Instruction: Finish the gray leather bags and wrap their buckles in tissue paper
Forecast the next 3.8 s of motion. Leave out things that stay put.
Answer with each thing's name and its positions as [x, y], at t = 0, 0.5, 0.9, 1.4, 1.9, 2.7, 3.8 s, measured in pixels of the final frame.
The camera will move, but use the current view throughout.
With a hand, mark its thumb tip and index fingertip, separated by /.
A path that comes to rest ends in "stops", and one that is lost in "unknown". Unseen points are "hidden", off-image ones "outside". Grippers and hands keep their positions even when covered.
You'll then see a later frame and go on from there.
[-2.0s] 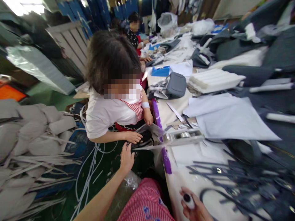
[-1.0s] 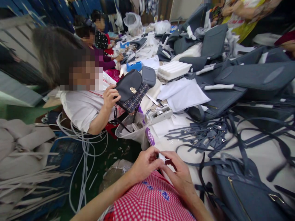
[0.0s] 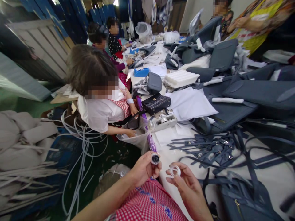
black tape dispenser spindle: [155, 159] [154, 160] [156, 162] [159, 172] [159, 172] [158, 188] [166, 205]
empty white tape core: [175, 171] [172, 164] stops
empty white tape core: [155, 160] [153, 159] [153, 161] [157, 170] [159, 176] [162, 189] [161, 204]
left hand: [153, 153]/[157, 158] [152, 157]/[154, 157] [155, 160]/[154, 158] [158, 175]/[157, 170] [157, 169]/[160, 171] [165, 202]/[162, 189] outside/[165, 203]
right hand: [176, 173]/[173, 166] [167, 166]/[170, 159] [170, 164]/[171, 158] [159, 177]/[157, 174] [158, 177]/[156, 175] [164, 186]/[162, 191] [164, 211]/[169, 216]

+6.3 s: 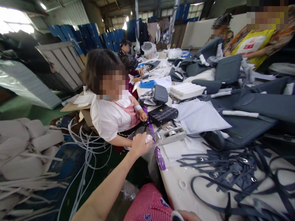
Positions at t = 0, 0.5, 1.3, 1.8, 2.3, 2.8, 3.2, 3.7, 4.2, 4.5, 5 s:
black tape dispenser spindle: hidden hidden [216, 220] outside [212, 220] outside outside outside outside outside outside
empty white tape core: hidden hidden [218, 220] outside [212, 217] outside outside outside outside outside outside
clear tape roll: [149, 139] [158, 147] [188, 170] [195, 169] stops
clear plastic tape wrapper: [149, 138] [158, 146] [192, 170] [196, 171] stops
left hand: [151, 141]/[146, 134] [160, 151]/[161, 145] [194, 178]/[192, 171] outside outside outside outside outside outside outside outside

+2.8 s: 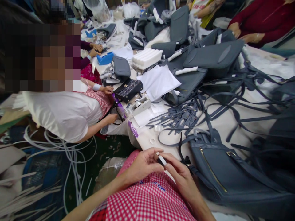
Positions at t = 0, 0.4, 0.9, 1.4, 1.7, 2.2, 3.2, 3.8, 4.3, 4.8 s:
black tape dispenser spindle: [160, 160] [162, 160] [160, 165] [157, 172] [158, 170] [153, 169] [123, 153] [131, 153] [152, 136] [152, 137]
empty white tape core: [152, 141] [152, 141] [152, 141] [152, 141] [152, 141] [152, 141] [138, 144] hidden hidden hidden
empty white tape core: [162, 160] [163, 158] [161, 162] [158, 169] [158, 172] [155, 174] [141, 146] hidden hidden hidden
clear tape roll: [158, 128] [158, 128] [158, 128] [158, 128] [158, 128] [158, 128] [158, 128] [157, 129] [166, 133] [164, 138]
clear plastic tape wrapper: [159, 129] [159, 129] [159, 129] [159, 129] [159, 129] [159, 129] [159, 129] [157, 129] [161, 136] [159, 140]
left hand: [163, 170]/[166, 157] [160, 163]/[164, 156] [162, 172]/[161, 166] [155, 175]/[157, 173] [155, 174]/[155, 175] [153, 172]/[159, 168] [121, 150]/[123, 149] [134, 148]/[136, 148] [153, 141]/[156, 139] [156, 145]/[156, 137]
right hand: [166, 164]/[160, 155] [166, 165]/[162, 156] [165, 171]/[161, 165] [160, 175]/[157, 173] [161, 176]/[161, 178] [158, 174]/[157, 177] [142, 147]/[139, 140] [156, 131]/[158, 126] [167, 134]/[166, 130] [164, 141]/[165, 135]

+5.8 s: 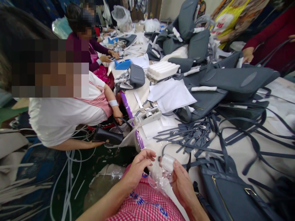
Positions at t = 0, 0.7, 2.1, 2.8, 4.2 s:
clear tape roll: [168, 163] [157, 165] [139, 159] [137, 156] [172, 167]
clear plastic tape wrapper: [161, 174] [152, 181] [141, 164] [134, 156] [119, 141]
left hand: [152, 163]/[155, 156] [154, 173]/[158, 159] [138, 166]/[144, 153] [132, 163]/[130, 148] [119, 134]/[120, 134]
right hand: [173, 161]/[166, 157] [154, 168]/[154, 159] [141, 158]/[141, 157] [138, 153]/[140, 155] [178, 168]/[174, 159]

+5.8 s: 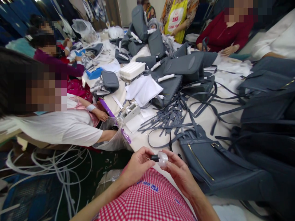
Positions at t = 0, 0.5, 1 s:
left hand: [155, 164]/[153, 156] [152, 165]/[153, 159] [153, 163]/[151, 162]
right hand: [167, 161]/[164, 152] [164, 166]/[162, 153] [163, 165]/[162, 153]

